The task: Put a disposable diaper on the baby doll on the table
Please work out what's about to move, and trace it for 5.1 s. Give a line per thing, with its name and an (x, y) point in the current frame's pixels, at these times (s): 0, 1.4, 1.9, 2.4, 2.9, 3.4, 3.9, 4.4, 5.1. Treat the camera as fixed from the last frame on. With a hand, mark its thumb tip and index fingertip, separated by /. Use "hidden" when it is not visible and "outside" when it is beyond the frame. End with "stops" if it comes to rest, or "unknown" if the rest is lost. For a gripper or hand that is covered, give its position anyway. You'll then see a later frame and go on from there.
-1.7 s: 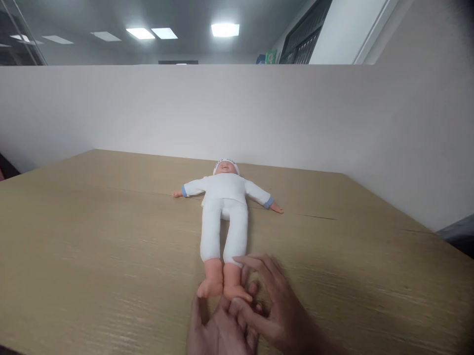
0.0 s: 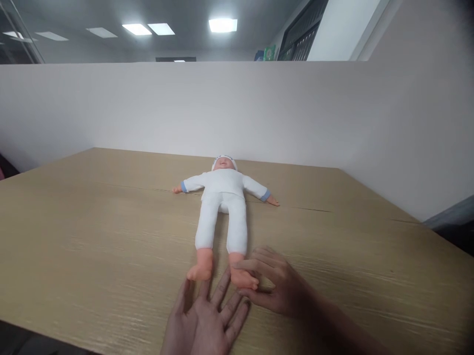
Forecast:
white disposable diaper: hidden outside outside outside hidden (232, 341) (228, 262) (227, 255) (227, 264)
left hand: (195, 276)/(217, 264) (179, 308)/(211, 293) outside outside outside (203, 220)/(187, 224) (186, 216)/(186, 219) (186, 212)/(188, 218) (190, 221)/(196, 224)
right hand: (245, 283)/(239, 273) (248, 293)/(240, 276) outside outside/(226, 344) unknown

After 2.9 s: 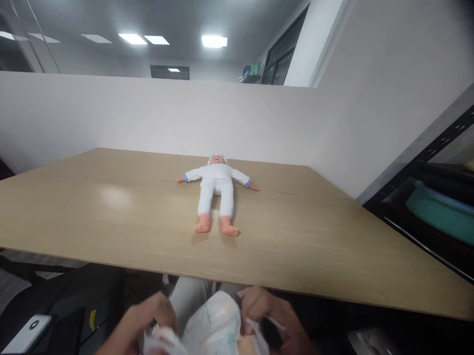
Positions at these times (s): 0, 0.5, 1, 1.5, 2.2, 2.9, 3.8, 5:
white disposable diaper: (215, 333) (224, 240) (222, 214) (221, 211) (221, 212) (221, 212) (221, 211) (216, 241)
left hand: (165, 349)/(168, 345) (205, 189)/(194, 194) (191, 194)/(190, 198) (191, 192)/(191, 198) (194, 197)/(198, 201) (192, 197)/(187, 204) (194, 200)/(190, 207) (202, 205)/(226, 196)
right hand: (250, 348)/(252, 339) (252, 190)/(252, 194) (250, 197)/(250, 196) (253, 198)/(255, 197) (250, 200)/(245, 210) (254, 200)/(262, 212) (251, 204)/(254, 214) (208, 295)/(199, 248)

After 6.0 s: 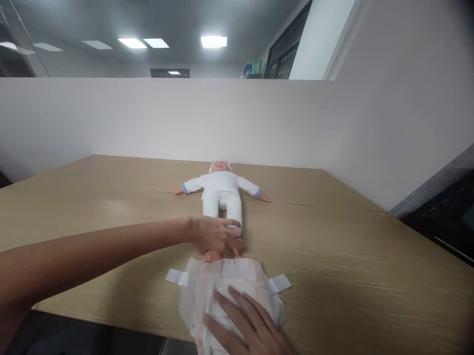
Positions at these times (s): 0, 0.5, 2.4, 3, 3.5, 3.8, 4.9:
baby doll in white outfit: (221, 196) (222, 192) (224, 185) (224, 184) (224, 187) (224, 189) (221, 191)
white disposable diaper: (232, 318) (225, 287) (222, 234) (221, 231) (221, 228) (219, 231) (221, 216)
left hand: (216, 254)/(223, 266) (229, 210)/(258, 199) (235, 179)/(257, 167) (234, 177)/(256, 169) (236, 182)/(258, 172) (236, 182)/(258, 172) (236, 217)/(253, 219)
right hand: outside/(205, 317) (216, 319)/(206, 270) (208, 209)/(213, 198) unknown

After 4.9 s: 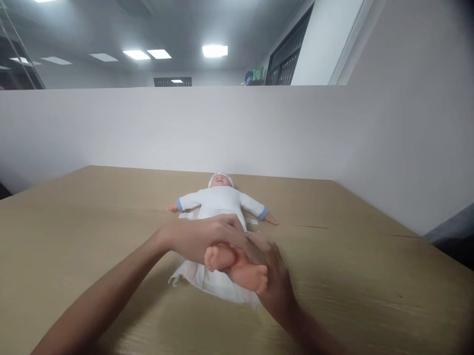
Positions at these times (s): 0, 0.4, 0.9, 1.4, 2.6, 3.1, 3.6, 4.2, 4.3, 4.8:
white disposable diaper: (217, 271) (217, 271) (217, 271) (217, 271) (215, 260) stops
left hand: (238, 265)/(260, 270) (198, 286)/(213, 278) (181, 288)/(193, 277) (211, 273)/(220, 244) (240, 241)/(244, 223) (238, 253)/(249, 237) (208, 287)/(227, 263) (182, 284)/(194, 276) (182, 287)/(194, 277) (179, 295)/(196, 276)
right hand: (250, 260)/(243, 241) (266, 271)/(253, 258) (260, 275)/(247, 273) (241, 254)/(238, 238) (209, 274)/(204, 245) (229, 250)/(242, 240) (254, 270)/(245, 251) (260, 277)/(251, 279) (260, 277)/(251, 279) (262, 283)/(242, 277)

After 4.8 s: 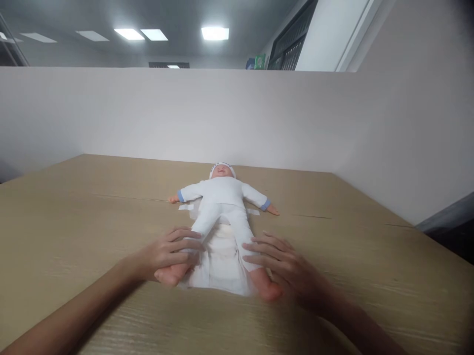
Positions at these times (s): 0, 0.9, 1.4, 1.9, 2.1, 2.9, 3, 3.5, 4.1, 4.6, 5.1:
baby doll in white outfit: (222, 207) (222, 220) (221, 231) (223, 230) (222, 230) (222, 226) stops
white disposable diaper: (221, 247) (223, 267) (221, 243) (222, 237) (223, 237) (222, 237) (223, 238) (223, 232) stops
left hand: (185, 281)/(201, 263) (182, 324)/(194, 301) outside/(187, 329) (185, 340)/(199, 327) (185, 343)/(199, 329) (187, 294)/(192, 282) (195, 259)/(190, 240) (204, 207)/(202, 215) (205, 201)/(211, 206) (205, 201)/(211, 207) (201, 201)/(196, 211)
right hand: (266, 268)/(246, 263) (258, 284)/(238, 275) (243, 220)/(247, 232) (238, 211)/(245, 224) (239, 212)/(247, 225) (239, 212)/(246, 225) (239, 212)/(245, 225) (239, 206)/(237, 214) (241, 200)/(238, 216) (243, 201)/(248, 216) (241, 204)/(246, 217)

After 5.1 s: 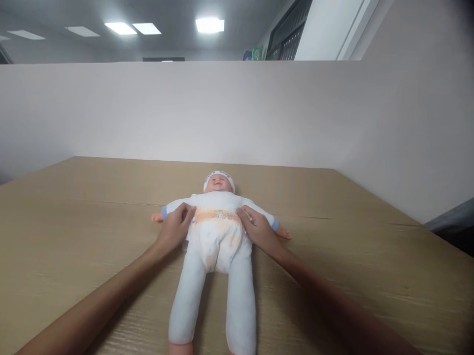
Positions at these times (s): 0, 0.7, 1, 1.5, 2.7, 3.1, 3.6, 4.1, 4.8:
left hand: (195, 205)/(191, 217) (239, 224)/(241, 213) (236, 227)/(243, 227) (253, 236)/(243, 224) (244, 234)/(244, 222) (238, 236)/(243, 224) (244, 244)/(241, 232) (232, 230)/(246, 208) (226, 217)/(233, 194)
right hand: (238, 208)/(244, 222) (240, 212)/(243, 222) (254, 216)/(257, 224) (258, 233)/(259, 234) (254, 233)/(268, 245) (257, 235)/(271, 248) (251, 230)/(257, 247) (236, 213)/(242, 228) (223, 212)/(232, 228)

